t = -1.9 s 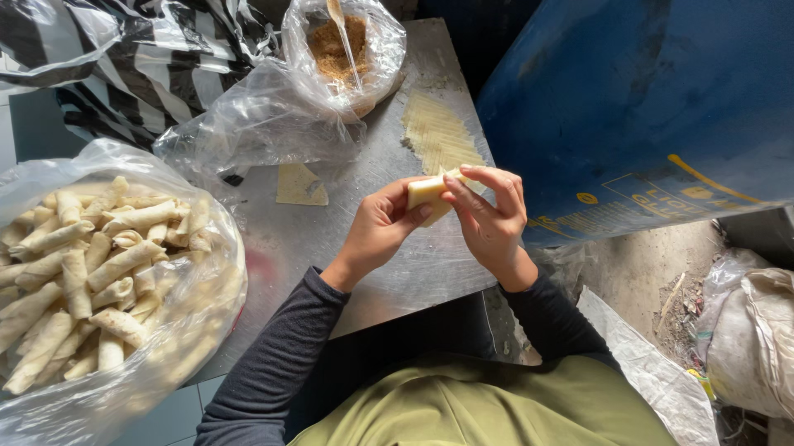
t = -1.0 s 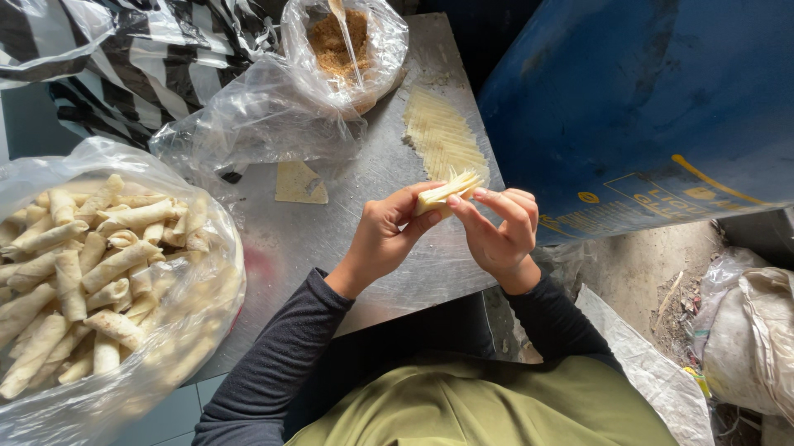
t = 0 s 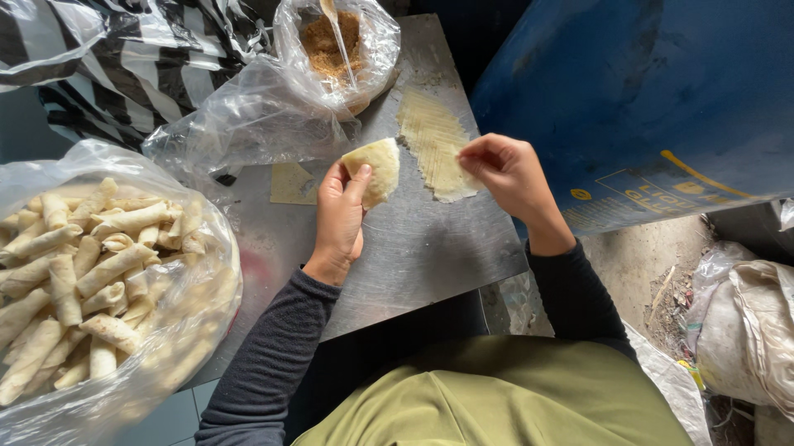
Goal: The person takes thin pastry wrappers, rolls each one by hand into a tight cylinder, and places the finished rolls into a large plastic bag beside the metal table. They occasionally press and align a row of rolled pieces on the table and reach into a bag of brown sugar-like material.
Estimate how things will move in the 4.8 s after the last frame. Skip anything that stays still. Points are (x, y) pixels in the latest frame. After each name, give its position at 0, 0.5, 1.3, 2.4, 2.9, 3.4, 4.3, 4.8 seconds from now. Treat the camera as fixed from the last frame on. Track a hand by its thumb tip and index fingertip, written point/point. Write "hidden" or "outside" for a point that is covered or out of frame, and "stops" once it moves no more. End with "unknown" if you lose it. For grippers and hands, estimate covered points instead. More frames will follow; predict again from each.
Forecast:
stack of thin pastry wrappers: (375, 168) (397, 179) (427, 191) (401, 189) (390, 184) (396, 188) (421, 220) (400, 198)
thin pastry wrapper: hidden hidden hidden (464, 209) (459, 197) stops
left hand: (366, 165)/(371, 154) (385, 174)/(382, 158) (415, 199)/(423, 169) (375, 172)/(382, 171) (363, 167)/(370, 166) (371, 169)/(378, 169) (406, 192)/(413, 196) (374, 175)/(385, 177)
right hand: (463, 159)/(461, 156) (460, 165)/(463, 161) (434, 191)/(436, 167) (491, 183)/(495, 185) (460, 175)/(461, 168) (462, 171)/(467, 167) (430, 203)/(425, 199) (495, 166)/(497, 158)

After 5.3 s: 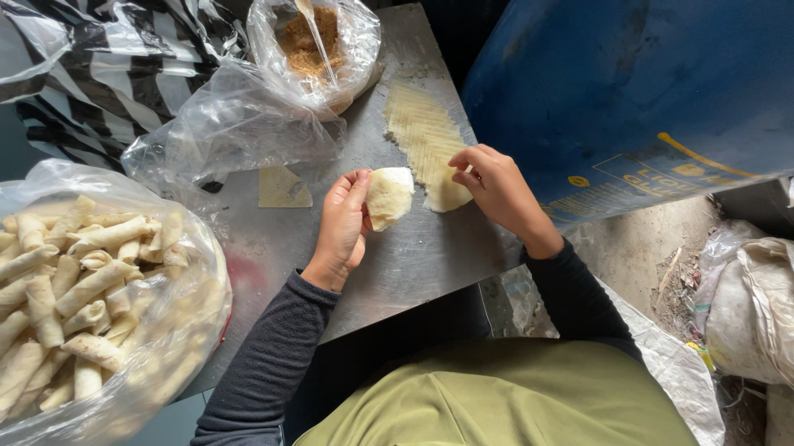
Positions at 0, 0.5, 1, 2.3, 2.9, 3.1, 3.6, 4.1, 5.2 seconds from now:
stack of thin pastry wrappers: (388, 196) (392, 197) (392, 199) (395, 199) (401, 205) (408, 209) (415, 221) (413, 229) (394, 209)
left hand: (362, 174)/(372, 175) (367, 174)/(375, 177) (368, 174)/(376, 177) (371, 175)/(379, 178) (380, 178)/(389, 181) (391, 186)/(396, 187) (396, 188)/(405, 195) (397, 191)/(408, 205) (363, 173)/(380, 187)
right hand: (452, 175)/(452, 163) (445, 191)/(442, 183) (457, 175)/(459, 167) (457, 172)/(460, 165) (421, 240)/(417, 214) (414, 216)/(410, 186) (421, 203)/(413, 189) (423, 217)/(410, 212) (484, 170)/(487, 153)

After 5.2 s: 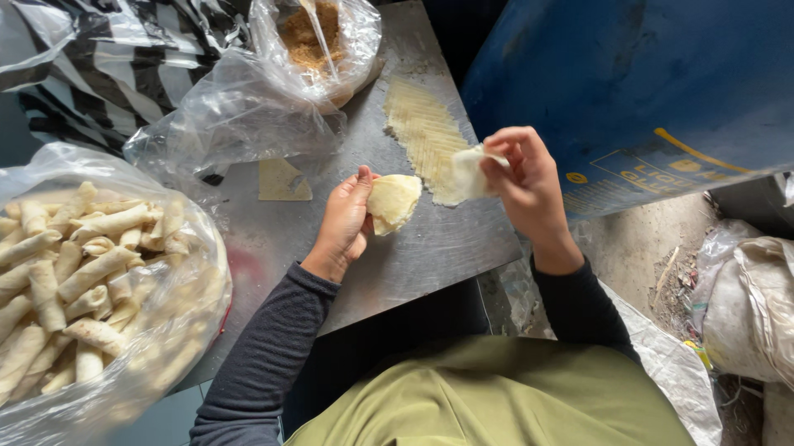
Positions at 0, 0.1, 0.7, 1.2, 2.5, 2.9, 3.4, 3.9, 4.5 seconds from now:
stack of thin pastry wrappers: (393, 202) (392, 201) (392, 202) (401, 204) (408, 199) (419, 204) (421, 205) (410, 194) (427, 202)
thin pastry wrapper: (474, 172) (483, 162) (458, 191) (454, 191) hidden hidden hidden hidden hidden
thin pastry wrapper: hidden hidden hidden hidden hidden hidden (459, 176) (465, 201) (465, 205)
left hand: (363, 166)/(379, 180) (362, 167)/(378, 180) (366, 168)/(378, 181) (375, 170)/(389, 184) (404, 194)/(401, 167) (400, 188)/(413, 177) (411, 204)/(417, 179) (403, 193)/(406, 170) (412, 209)/(422, 179)
right hand: (482, 162)/(486, 146) (480, 161)/(482, 143) (459, 175)/(464, 163) (429, 203)/(440, 175) (475, 180)/(476, 175) (433, 229)/(430, 211) (485, 164)/(475, 162) (475, 215)/(464, 210) (454, 237)/(456, 210)

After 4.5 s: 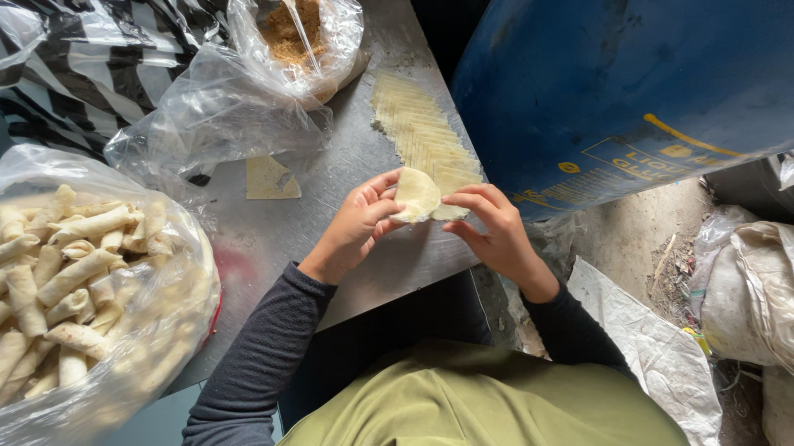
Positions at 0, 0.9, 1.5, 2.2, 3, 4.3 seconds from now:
stack of thin pastry wrappers: (416, 196) (413, 192) (428, 181) (420, 185) (402, 193) (417, 216)
left hand: (400, 203)/(410, 173) (418, 216)/(415, 166) (424, 224)/(421, 173) (411, 200)/(413, 164) (403, 191)/(404, 162) (425, 214)/(421, 196)
right hand: (443, 230)/(443, 202) (424, 217)/(419, 201) (432, 199)/(434, 194) (430, 201)/(430, 200) (448, 196)/(448, 184) (441, 217)/(437, 193)

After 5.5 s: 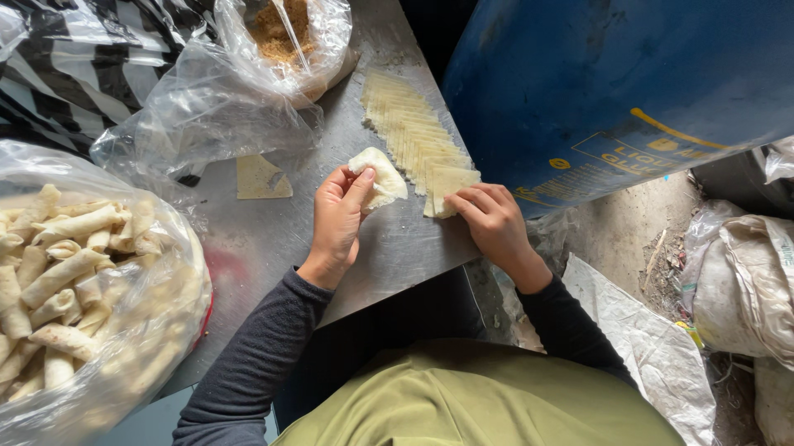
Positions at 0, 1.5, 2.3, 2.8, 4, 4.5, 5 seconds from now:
stack of thin pastry wrappers: (378, 177) (390, 189) (421, 202) (417, 195) (397, 181) (424, 202) (408, 186)
left hand: (367, 172)/(374, 167) (386, 182)/(394, 170) (411, 232)/(414, 164) (418, 225)/(410, 160) (391, 193)/(389, 157) (418, 234)/(420, 175) (402, 212)/(404, 168)
right hand: (463, 206)/(451, 196) (463, 192)/(460, 184) (426, 234)/(430, 213) (425, 222)/(422, 218) (459, 228)/(447, 221) (434, 232)/(442, 209) (495, 169)/(489, 165)

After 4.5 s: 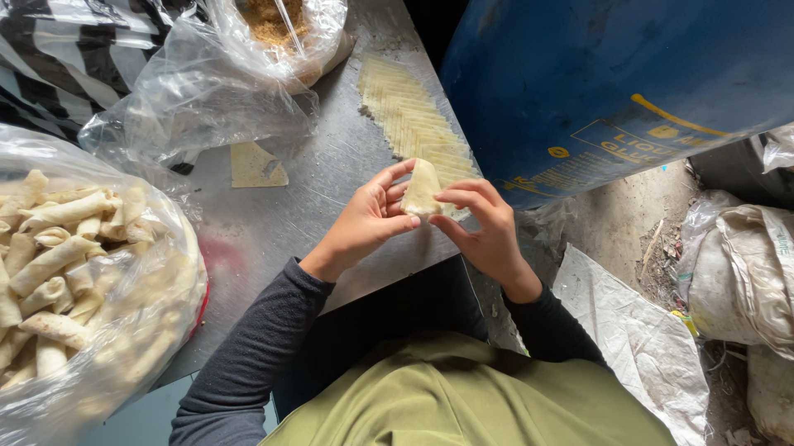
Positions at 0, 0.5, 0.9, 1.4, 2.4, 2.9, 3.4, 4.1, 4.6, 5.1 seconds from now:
stack of thin pastry wrappers: (422, 190) (406, 173) (397, 163) (425, 189) (391, 165) (398, 172) (430, 192) (414, 194) (402, 184) (395, 200)
thin pastry wrapper: hidden (486, 158) (449, 202) (451, 210) hidden hidden hidden hidden hidden hidden
thin pastry wrapper: hidden hidden hidden hidden (456, 206) (453, 210) (448, 223) (448, 223) (448, 223) hidden
thin pastry wrapper: hidden hidden hidden hidden hidden hidden hidden (441, 187) (486, 168) (456, 213)
left hand: (415, 221)/(418, 162) (399, 199)/(402, 155) (392, 189)/(390, 145) (414, 215)/(421, 165) (387, 174)/(389, 149) (393, 181)/(397, 155) (426, 217)/(429, 175) (415, 193)/(421, 178) (399, 184)/(403, 177) (392, 205)/(392, 191)
right hand: (432, 220)/(440, 196) (494, 156)/(488, 151) (463, 221)/(449, 211) (437, 228)/(451, 199) (468, 229)/(451, 218) (452, 235)/(445, 222) (442, 205)/(436, 199) (459, 182)/(453, 180) (505, 159)/(491, 151) (465, 234)/(454, 226)

